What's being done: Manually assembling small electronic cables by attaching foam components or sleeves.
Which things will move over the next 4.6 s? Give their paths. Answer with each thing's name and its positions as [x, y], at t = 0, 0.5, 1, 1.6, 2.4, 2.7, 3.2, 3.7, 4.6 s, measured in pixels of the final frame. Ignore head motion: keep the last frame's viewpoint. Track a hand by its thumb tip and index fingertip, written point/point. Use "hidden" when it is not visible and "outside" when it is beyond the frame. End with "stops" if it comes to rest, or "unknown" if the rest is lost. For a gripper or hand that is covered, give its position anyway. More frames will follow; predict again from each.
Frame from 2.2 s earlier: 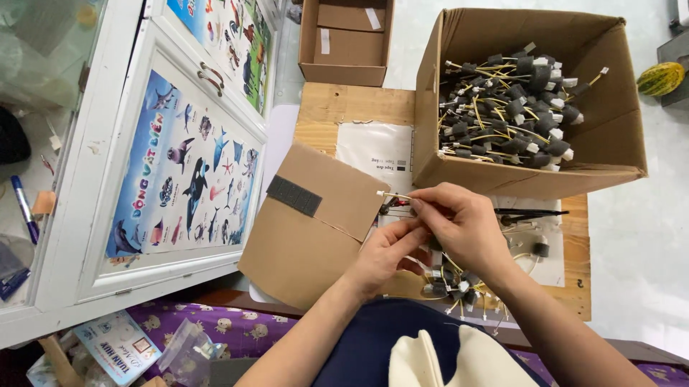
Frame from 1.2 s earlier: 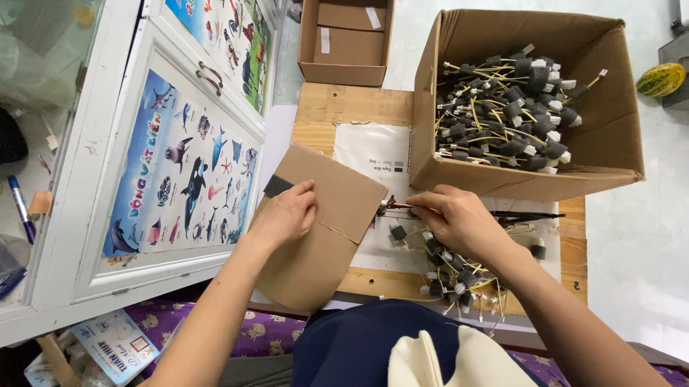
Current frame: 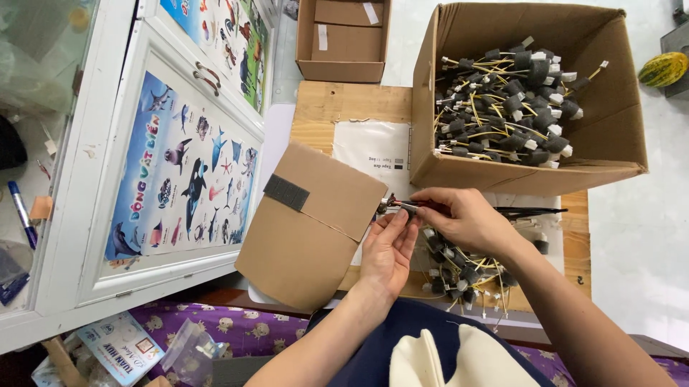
yellow cable with white connectors: [418, 204] [417, 201] [413, 225] [413, 232] hidden hidden hidden hidden hidden
yellow cable with white connectors: hidden hidden hidden hidden [413, 246] [410, 224] [406, 200] [404, 200] [410, 201]
small gray foam strip: [408, 210] [408, 204] [404, 224] [408, 232] hidden hidden hidden hidden hidden
small gray foam strip: hidden hidden hidden hidden hidden [302, 199] hidden hidden [325, 211]
left hand: [400, 214]/[396, 215] [371, 198]/[417, 214] [402, 226]/[401, 189] [410, 246]/[402, 183] [403, 261]/[402, 254] [408, 232]/[411, 234] [332, 193]/[335, 186] [304, 194]/[301, 197] [320, 217]/[317, 208]
right hand: [419, 211]/[414, 201] [428, 204]/[426, 197] [426, 230]/[425, 226] [425, 230]/[425, 240] [466, 191]/[455, 179] [410, 231]/[399, 219] [405, 204]/[399, 200] [406, 207]/[401, 197] [415, 207]/[411, 194]

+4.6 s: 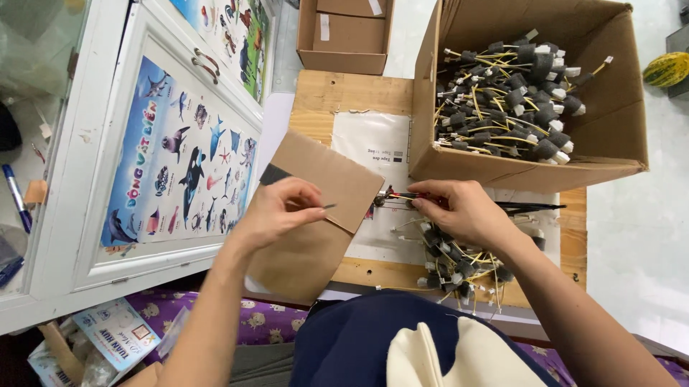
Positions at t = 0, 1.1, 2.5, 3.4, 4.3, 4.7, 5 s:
yellow cable with white connectors: [412, 198] [415, 196] [415, 226] hidden hidden hidden hidden
yellow cable with white connectors: hidden hidden hidden [409, 232] [410, 200] stops
small gray foam strip: [326, 206] [407, 202] [404, 224] hidden hidden hidden hidden
small gray foam strip: hidden hidden hidden hidden [289, 190] [304, 195] [316, 198]
left hand: [321, 212]/[318, 203] [399, 212]/[395, 209] [369, 200]/[387, 168] [403, 235]/[401, 232] [351, 189]/[356, 182] [290, 193]/[298, 185] [285, 202]/[294, 185]
right hand: [417, 204]/[413, 191] [420, 202]/[417, 191] [426, 233]/[424, 219] [501, 127]/[507, 110] [415, 206]/[412, 198] stops

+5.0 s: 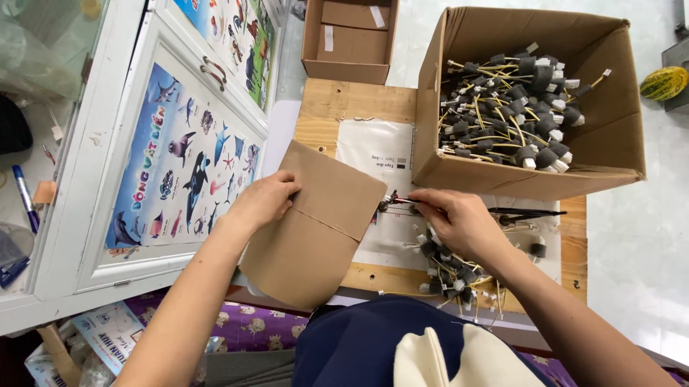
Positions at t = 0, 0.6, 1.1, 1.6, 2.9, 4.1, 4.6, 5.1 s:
yellow cable with white connectors: [415, 201] [417, 202] [418, 200] [420, 200] [420, 217] [464, 155] hidden hidden
small gray foam strip: [321, 199] [345, 206] [415, 214] [413, 209] [413, 218] [442, 156] hidden hidden
left hand: [289, 203]/[298, 187] [337, 218]/[333, 210] [403, 223]/[400, 215] [406, 221]/[404, 217] [413, 227]/[420, 203] [382, 196]/[373, 151] [267, 198]/[284, 177] [276, 203]/[273, 194]
right hand: [420, 209]/[414, 195] [421, 209]/[415, 197] [424, 207]/[418, 194] [424, 206]/[419, 194] [431, 219]/[430, 212] [467, 159]/[463, 155] [440, 223]/[438, 219] [448, 254]/[448, 241]

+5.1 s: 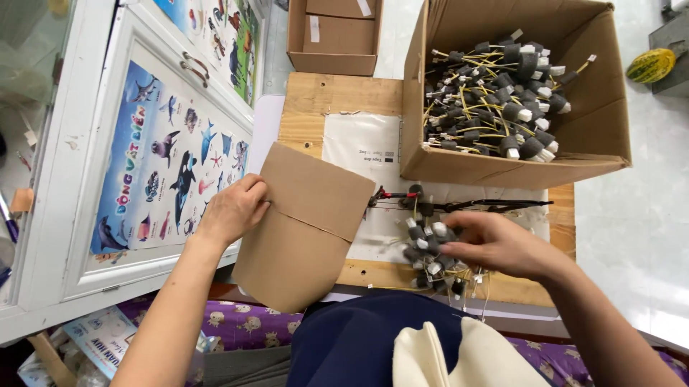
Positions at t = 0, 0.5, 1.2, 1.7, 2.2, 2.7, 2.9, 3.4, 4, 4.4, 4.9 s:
yellow cable with white connectors: hidden [467, 273] [471, 251] [416, 199] [406, 198] [410, 198] [409, 199] [410, 195] [409, 217] [413, 220] [414, 226]
small gray foam strip: hidden hidden hidden [326, 221] [388, 221] [401, 206] [397, 206] [398, 199] [397, 219] [401, 216] [405, 228]
left hand: [264, 204]/[260, 195] [272, 228]/[266, 211] [308, 236]/[285, 224] [321, 233]/[313, 219] [384, 227]/[381, 219] [398, 212]/[395, 209] [396, 203]/[395, 207] [369, 199]/[406, 211] [402, 224]/[394, 182] [379, 204]/[388, 169] [405, 239]/[394, 173]
right hand: [439, 252]/[440, 238] [464, 272]/[472, 271] [489, 254]/[486, 255] [426, 205]/[424, 202] [411, 203]/[409, 190] [415, 203]/[411, 196] [414, 206]/[411, 196] [420, 199]/[420, 199] [418, 220]/[415, 219] [416, 223]/[421, 226] [421, 221]/[423, 235]

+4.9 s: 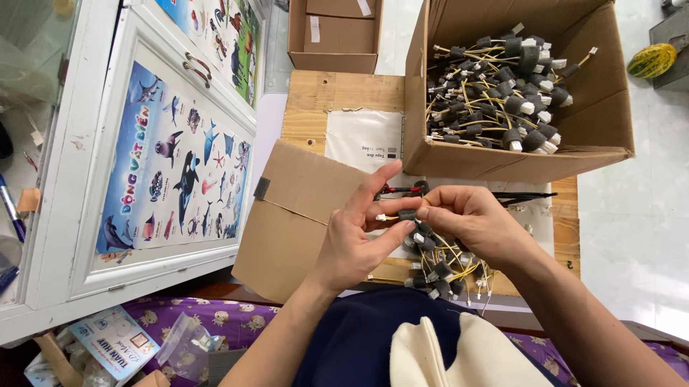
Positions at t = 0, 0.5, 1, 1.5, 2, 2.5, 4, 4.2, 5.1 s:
brown backing paper sheet: [299, 220] [299, 220] [306, 224] [307, 222] [307, 227] [304, 229] [288, 231] [289, 237] [281, 227]
yellow cable with white connectors: [416, 215] [469, 112] hidden hidden hidden hidden hidden hidden hidden
yellow cable with white connectors: hidden hidden hidden [494, 258] [482, 217] [465, 222] [410, 188] stops
small gray foam strip: [407, 215] [454, 113] hidden hidden hidden hidden hidden hidden hidden
small gray foam strip: [262, 188] [262, 188] [262, 188] [269, 192] [261, 195] hidden hidden hidden [398, 197]
left hand: [408, 226]/[395, 161] [374, 189]/[355, 149] [264, 216]/[266, 190] [266, 210]/[268, 179] [267, 201]/[268, 184] [265, 207]/[268, 188] [252, 213]/[231, 200] [281, 243]/[262, 227] [399, 209]/[389, 202]
right hand: [423, 211]/[425, 224] [476, 120]/[472, 117] [475, 251]/[482, 252] [505, 249]/[481, 255] [485, 239]/[475, 240] [468, 234]/[463, 175] [408, 196]/[403, 177] [410, 197]/[406, 179] [414, 196]/[410, 184]

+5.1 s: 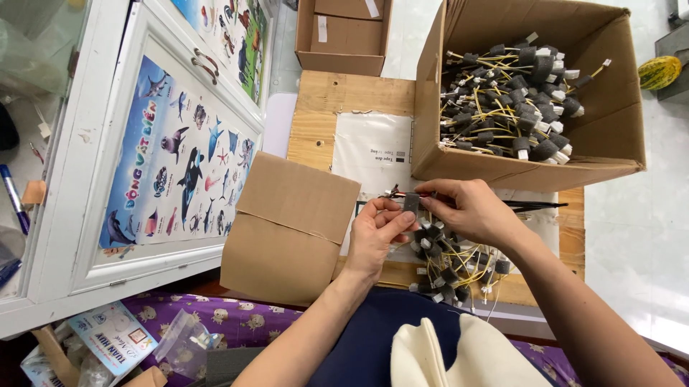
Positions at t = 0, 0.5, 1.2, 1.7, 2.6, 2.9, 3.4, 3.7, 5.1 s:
brown backing paper sheet: [290, 227] [290, 227] [290, 227] [290, 227] [290, 227] [290, 227] [290, 227] [287, 231] [154, 288]
yellow cable with white connectors: [420, 196] [417, 195] [420, 207] [429, 208] [426, 225] [431, 225] [424, 220] hidden hidden
small gray foam strip: [410, 204] [408, 200] [413, 197] [419, 206] [416, 219] [423, 223] [414, 220] hidden hidden
left hand: [408, 215]/[397, 207] [406, 200]/[396, 203] [360, 178]/[413, 193] [409, 212]/[423, 203] [388, 193]/[408, 172] [420, 240]/[412, 167] [388, 227]/[382, 189] [250, 196]/[211, 179] [260, 230]/[239, 244]
right hand: [424, 202]/[419, 190] [424, 202]/[419, 190] [432, 210]/[431, 199] [443, 217]/[440, 205] [438, 232]/[432, 220] [439, 225]/[443, 225] [439, 214]/[437, 222] [519, 134]/[524, 122] unknown

